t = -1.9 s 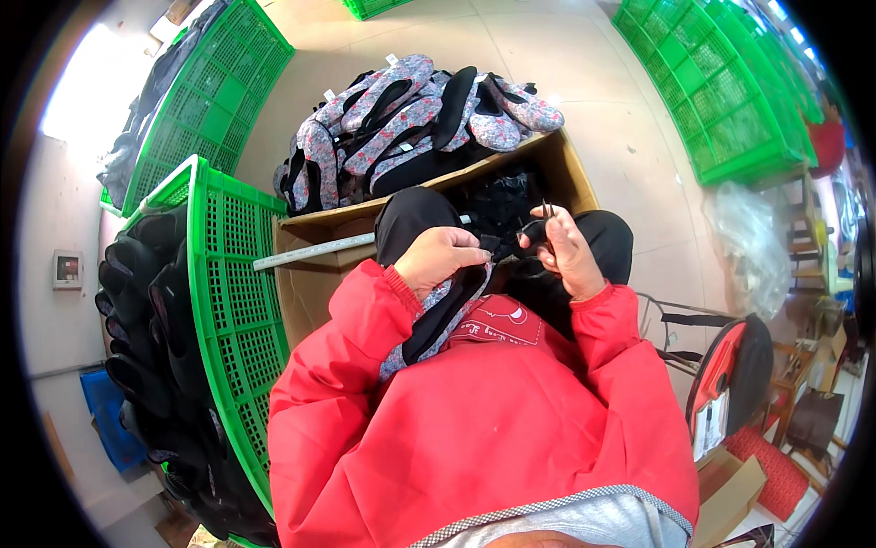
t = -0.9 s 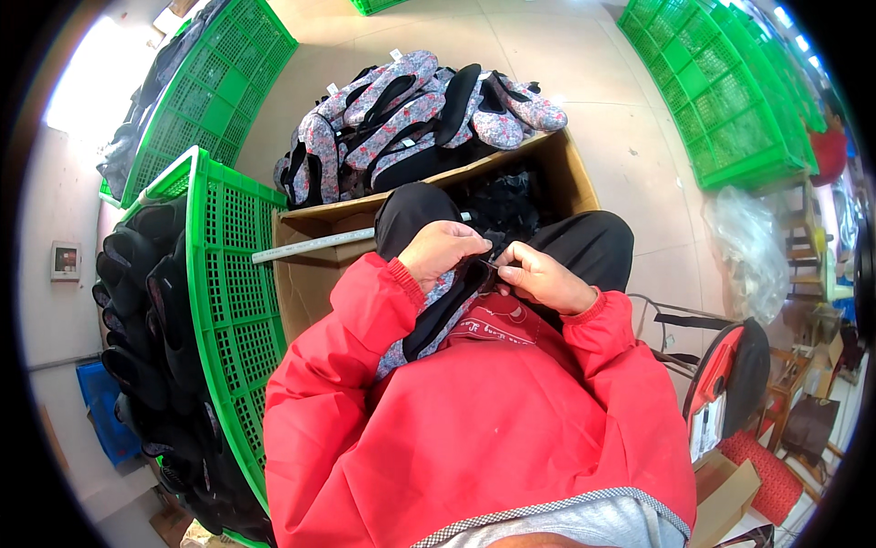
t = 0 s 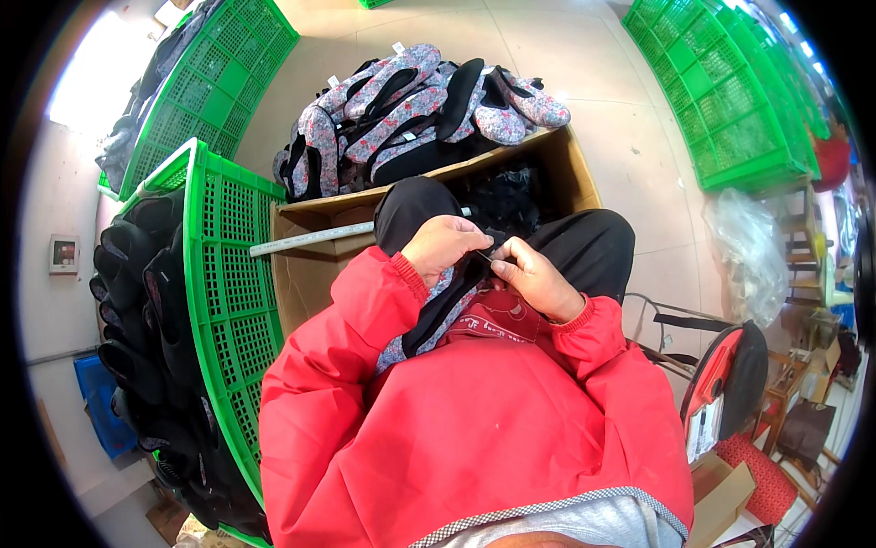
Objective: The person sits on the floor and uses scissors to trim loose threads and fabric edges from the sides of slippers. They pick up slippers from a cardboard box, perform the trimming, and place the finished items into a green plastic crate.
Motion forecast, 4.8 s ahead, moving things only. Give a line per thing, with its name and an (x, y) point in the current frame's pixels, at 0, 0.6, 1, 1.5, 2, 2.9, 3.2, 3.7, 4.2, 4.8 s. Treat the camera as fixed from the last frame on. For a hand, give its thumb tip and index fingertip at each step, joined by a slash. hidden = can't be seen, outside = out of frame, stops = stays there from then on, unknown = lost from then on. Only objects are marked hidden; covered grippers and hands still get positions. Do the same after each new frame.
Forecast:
small thread scissors: (491, 256) (492, 257) (499, 258) (576, 239) (518, 258) (518, 214) (537, 220) (500, 220) (490, 262) (486, 248)
black slipper with floral lining: (437, 308) (438, 308) (440, 307) (442, 304) (435, 302) (477, 244) (484, 240) (474, 269) (445, 311) (441, 267)
right hand: (494, 264)/(496, 267) (495, 263)/(497, 268) (502, 258)/(500, 262) (562, 244)/(558, 232) (513, 265)/(506, 253) (482, 232)/(503, 199) (489, 230)/(506, 194) (493, 253)/(487, 231) (468, 284)/(459, 273) (457, 253)/(452, 246)

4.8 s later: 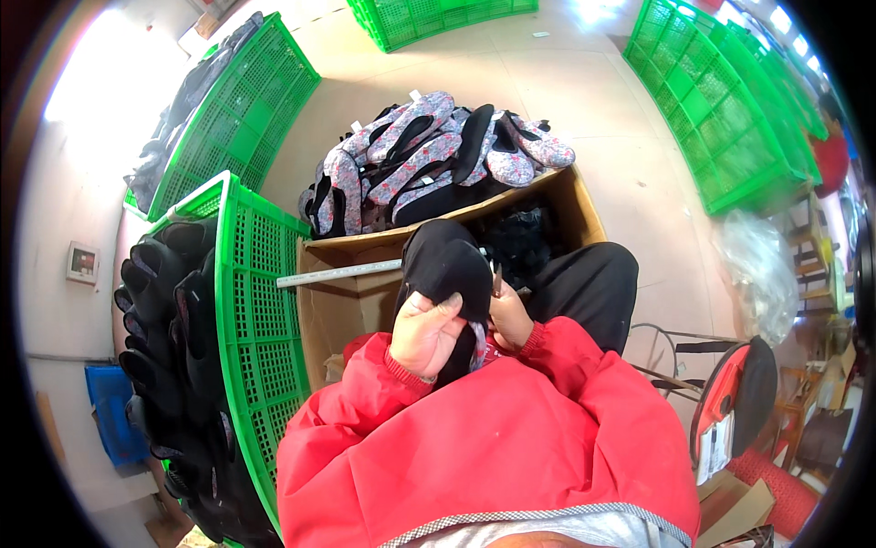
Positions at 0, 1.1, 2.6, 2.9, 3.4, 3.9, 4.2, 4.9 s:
small thread scissors: (497, 282) (496, 300) (463, 269) (457, 267) (458, 268) (486, 288) (490, 281) (490, 293)
black slipper with floral lining: (456, 299) (456, 309) (440, 313) (440, 314) (439, 313) (444, 311) (445, 314) (442, 318)
left hand: (459, 299)/(462, 262) (449, 283)/(439, 259) (440, 245)/(435, 246) (444, 245)/(438, 245) (438, 239)/(434, 239) (369, 277)/(372, 269) (418, 289)/(418, 280) (413, 286)/(408, 290)
right hand: (471, 286)/(466, 281) (480, 314)/(489, 306) (465, 280)/(472, 264) (457, 277)/(465, 266) (460, 274)/(464, 265) (469, 298)/(483, 277) (470, 299)/(481, 279) (466, 307)/(479, 291)

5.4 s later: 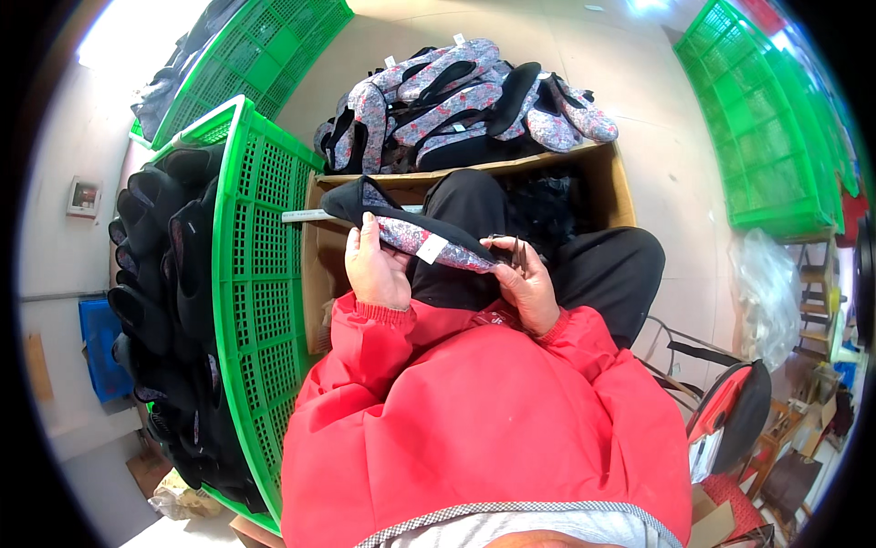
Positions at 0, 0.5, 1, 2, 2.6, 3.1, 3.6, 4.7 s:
small thread scissors: (519, 256) (533, 251) (527, 254) (616, 218) (503, 270) (494, 225) (486, 188) (485, 203)
black slipper with floral lining: (408, 230) (431, 258) (423, 232) (564, 205) (494, 246) (492, 242) (472, 228) (471, 227)
left hand: (367, 213)/(378, 215) (455, 251)/(462, 240) (399, 219)/(417, 205) (561, 206)/(567, 188) (469, 254)/(467, 255) (463, 236)/(453, 239) (451, 238)/(452, 239) (440, 250)/(432, 237)
right hand: (500, 264)/(494, 242) (516, 250)/(511, 257) (509, 251)/(504, 262) (590, 239)/(606, 213) (492, 297)/(493, 271) (475, 244)/(486, 238) (463, 202)/(460, 204) (467, 198)/(470, 203)

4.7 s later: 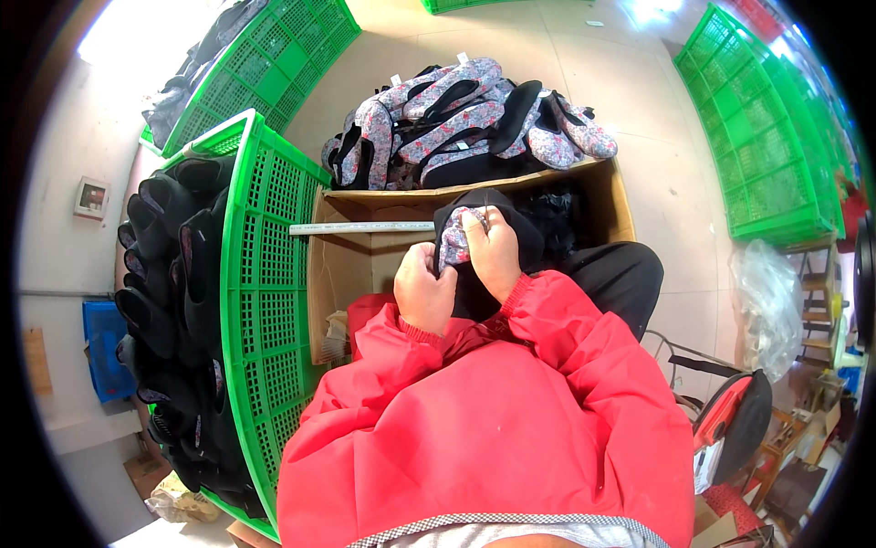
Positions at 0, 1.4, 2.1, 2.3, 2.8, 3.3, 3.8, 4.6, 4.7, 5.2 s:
small thread scissors: (486, 219) (501, 230) (479, 238) (504, 258) (517, 274) (487, 306) (464, 297) (378, 274) (371, 281) (364, 289)
black slipper with floral lining: (472, 242) (470, 238) (459, 243) (463, 251) (444, 313) (420, 358) (361, 371) (157, 437) (151, 470) (193, 475)
left hand: (442, 265)/(434, 252) (456, 245)/(453, 224) (432, 221)/(425, 216) (432, 237)/(430, 233) (368, 284)/(375, 244) (367, 349)/(343, 333) (312, 387)/(293, 366) (201, 451)/(182, 446) (189, 488)/(185, 493) (210, 463)/(193, 472)
right hand: (469, 215)/(472, 219) (500, 242)/(500, 228) (486, 250)/(484, 239) (504, 267)/(504, 256) (509, 305)/(506, 292) (487, 332)/(471, 315) (461, 316)/(442, 302) (368, 274)/(363, 283) (362, 291)/(357, 292) (362, 302)/(356, 307)

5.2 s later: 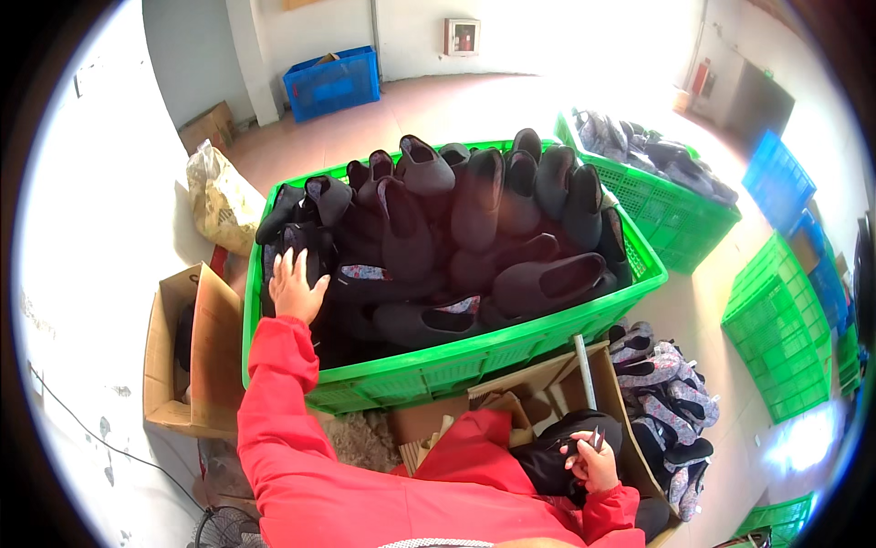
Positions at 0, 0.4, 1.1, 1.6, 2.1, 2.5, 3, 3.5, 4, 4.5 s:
small thread scissors: (595, 441) (597, 439) (601, 449) (615, 466) (616, 477) (613, 476) (631, 474) (602, 483) stops
black slipper with floral lining: (426, 169) (426, 169) (439, 160) (534, 460) (563, 465) (561, 466) (556, 463) (550, 452) stops
left hand: (324, 280)/(304, 253) (331, 280)/(325, 255) (445, 185)/(423, 170) (496, 458)/(524, 432) (582, 472)/(607, 455) (592, 474)/(601, 469) (591, 466)/(591, 462) stops
right hand: (585, 443)/(577, 438) (585, 441)/(578, 436) (587, 450)/(583, 443) (610, 463)/(602, 449) (604, 475)/(604, 459) (600, 474)/(600, 460) (622, 473)/(619, 462) (606, 489)/(601, 487) (600, 484)/(599, 484) (599, 484)/(599, 481)

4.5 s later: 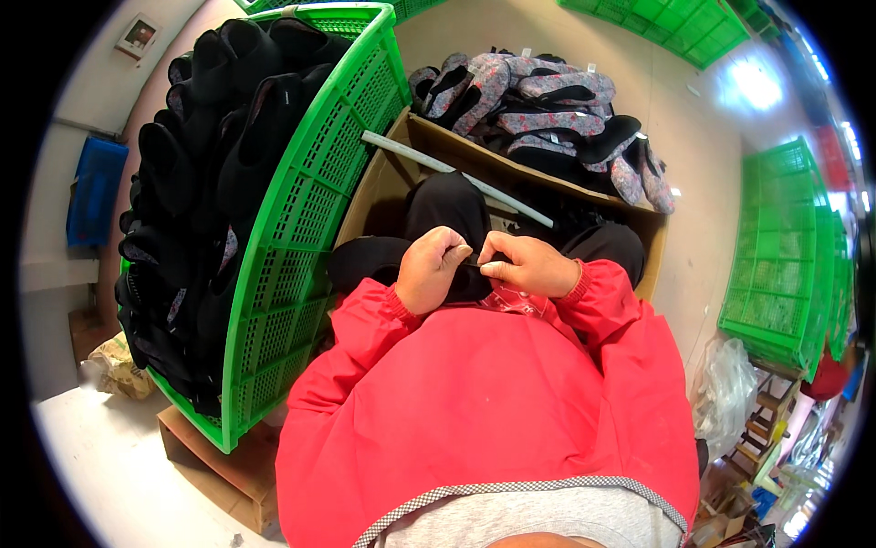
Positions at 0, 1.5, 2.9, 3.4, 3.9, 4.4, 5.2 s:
small thread scissors: (485, 264) (536, 221) hidden hidden hidden hidden hidden
black slipper with floral lining: (418, 269) (211, 246) (135, 285) (129, 292) (129, 292) (129, 292) hidden
black slipper: (172, 116) (172, 116) (172, 116) (172, 116) (210, 65) (202, 66) (207, 92)
left hand: (466, 248)/(459, 249) (206, 293)/(189, 272) (155, 285)/(137, 280) (216, 113)/(185, 94) (235, 99)/(228, 83) (220, 101)/(209, 81) (206, 102)/(198, 93)
right hand: (485, 269)/(488, 262) (529, 222)/(526, 222) (510, 248)/(511, 248) (519, 253)/(519, 252) (523, 263)/(524, 259) stops

